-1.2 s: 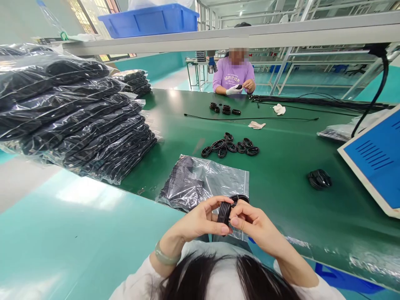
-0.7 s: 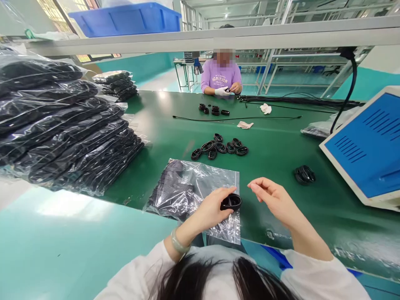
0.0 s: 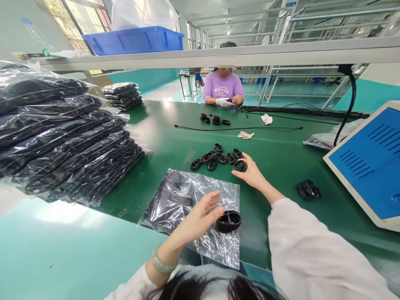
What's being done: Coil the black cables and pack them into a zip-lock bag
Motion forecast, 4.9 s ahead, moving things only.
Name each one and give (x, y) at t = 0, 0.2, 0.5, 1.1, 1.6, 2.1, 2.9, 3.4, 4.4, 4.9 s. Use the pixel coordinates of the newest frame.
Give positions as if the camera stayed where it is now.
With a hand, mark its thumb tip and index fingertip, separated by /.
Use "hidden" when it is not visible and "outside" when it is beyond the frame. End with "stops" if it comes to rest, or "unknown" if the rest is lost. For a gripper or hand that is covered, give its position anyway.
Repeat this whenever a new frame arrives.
coiled black cable: (240, 167) (226, 206) (218, 232) (210, 241) (203, 251) (215, 245) (206, 246) (213, 243) (229, 215) (228, 218)
left hand: (223, 208)/(223, 191) (219, 204)/(225, 189) (218, 235)/(224, 204) (222, 262)/(219, 219) (198, 277)/(215, 226) (223, 275)/(217, 207) (205, 258)/(214, 222) (217, 270)/(217, 222) (236, 231)/(233, 204) (215, 212)/(215, 194)
right hand: (233, 171)/(242, 152) (227, 221)/(227, 173) (226, 232)/(224, 223) (222, 244)/(227, 255) (217, 237)/(214, 243) (224, 237)/(217, 221) (226, 239)/(225, 243) (230, 237)/(228, 233) (235, 202)/(230, 191) (215, 173)/(214, 174)

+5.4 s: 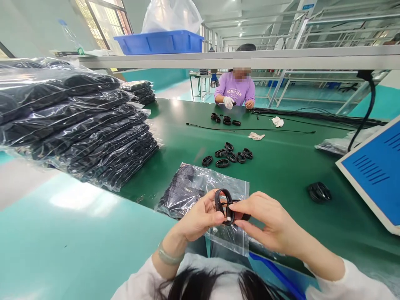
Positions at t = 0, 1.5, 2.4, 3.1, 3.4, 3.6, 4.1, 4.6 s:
coiled black cable: (241, 208) (241, 208) (241, 208) (241, 208) (241, 208) (241, 208) (243, 209) (254, 201)
coiled black cable: (224, 207) (219, 237) (228, 233) (219, 227) (221, 225) (221, 213) (240, 202) (256, 195)
left hand: (226, 218)/(229, 197) (209, 249)/(231, 222) (223, 237)/(235, 210) (217, 233)/(225, 206) (215, 229)/(227, 205) (229, 232)/(228, 197) (241, 215)/(238, 179) (234, 208)/(237, 201)
right hand: (237, 220)/(228, 211) (227, 234)/(228, 239) (235, 217)/(231, 212) (240, 234)/(236, 236) (238, 238)/(231, 234) (260, 219)/(258, 212) (240, 220)/(240, 197) (249, 211)/(259, 193)

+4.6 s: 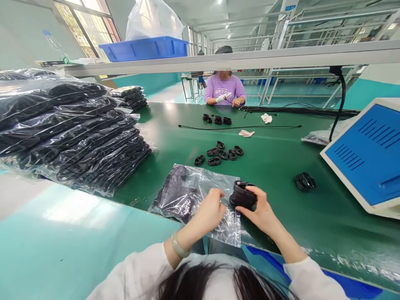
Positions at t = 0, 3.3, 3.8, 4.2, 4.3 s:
clear zip-lock bag of cables: (196, 200) (196, 197) (205, 204) (210, 201) (211, 199)
left hand: (224, 203)/(227, 197) (179, 189)/(171, 182) (187, 196)/(176, 188) (191, 191)/(179, 182) (190, 192)/(178, 183)

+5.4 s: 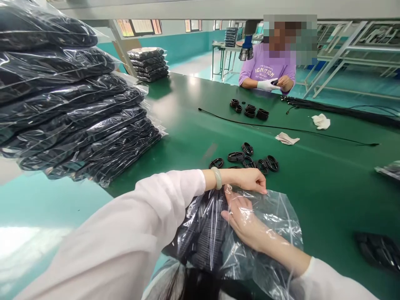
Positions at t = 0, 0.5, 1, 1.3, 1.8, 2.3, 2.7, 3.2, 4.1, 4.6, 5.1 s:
clear zip-lock bag of cables: (229, 237) (225, 235) (222, 235) (224, 236) (224, 239) (220, 244) (217, 253) (208, 241) (209, 236) (208, 237) (221, 245)
left hand: (270, 194)/(263, 193) (211, 179)/(204, 181) (206, 177)/(203, 183) (197, 174)/(197, 174) (202, 185)/(194, 178) (190, 192)/(180, 184) outside (207, 299)/outside (241, 210)/(245, 211) (213, 170)/(209, 169) (208, 186)/(202, 188)
right hand: (226, 211)/(225, 186) (226, 205)/(227, 219) (221, 202)/(224, 214) (227, 212)/(231, 221) (223, 229)/(220, 233) (210, 238)/(210, 242) (193, 269)/(191, 277) (190, 244)/(189, 254) unknown

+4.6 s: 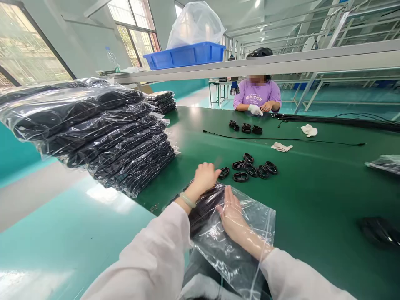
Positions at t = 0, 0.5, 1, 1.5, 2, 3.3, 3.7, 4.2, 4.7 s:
clear zip-lock bag of cables: (225, 231) (236, 233) (240, 210) (238, 201) (238, 203) (235, 209) (235, 209) (232, 207) (237, 209)
left hand: (222, 173)/(219, 174) (219, 187)/(215, 191) (231, 196)/(233, 196) (233, 195)/(233, 193) (233, 192)/(235, 192) (231, 197)/(236, 193) (231, 195)/(235, 194) stops
right hand: (219, 204)/(222, 190) (237, 204)/(235, 188) (241, 198)/(242, 192) (241, 192)/(239, 188) (243, 193)/(240, 188) (242, 195)/(239, 190) (239, 196)/(238, 190) (239, 195)/(234, 189) (240, 192)/(235, 187)

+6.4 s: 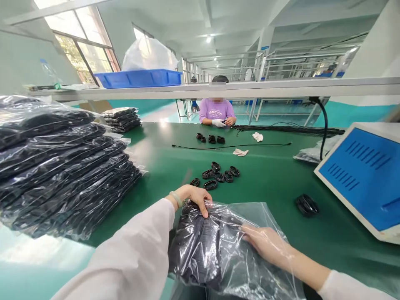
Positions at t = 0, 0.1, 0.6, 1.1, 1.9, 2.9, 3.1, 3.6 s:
clear zip-lock bag of cables: (226, 247) (227, 245) (239, 247) stops
coiled black cable: hidden (252, 229) (284, 239) (234, 260) (225, 270) (224, 276) (223, 278) (222, 271)
left hand: (206, 219)/(210, 210) (207, 218)/(211, 209) (275, 242)/(263, 212) (239, 279)/(238, 231) (230, 299)/(235, 246) (221, 299)/(233, 248) (216, 297)/(234, 251) (214, 285)/(230, 242)

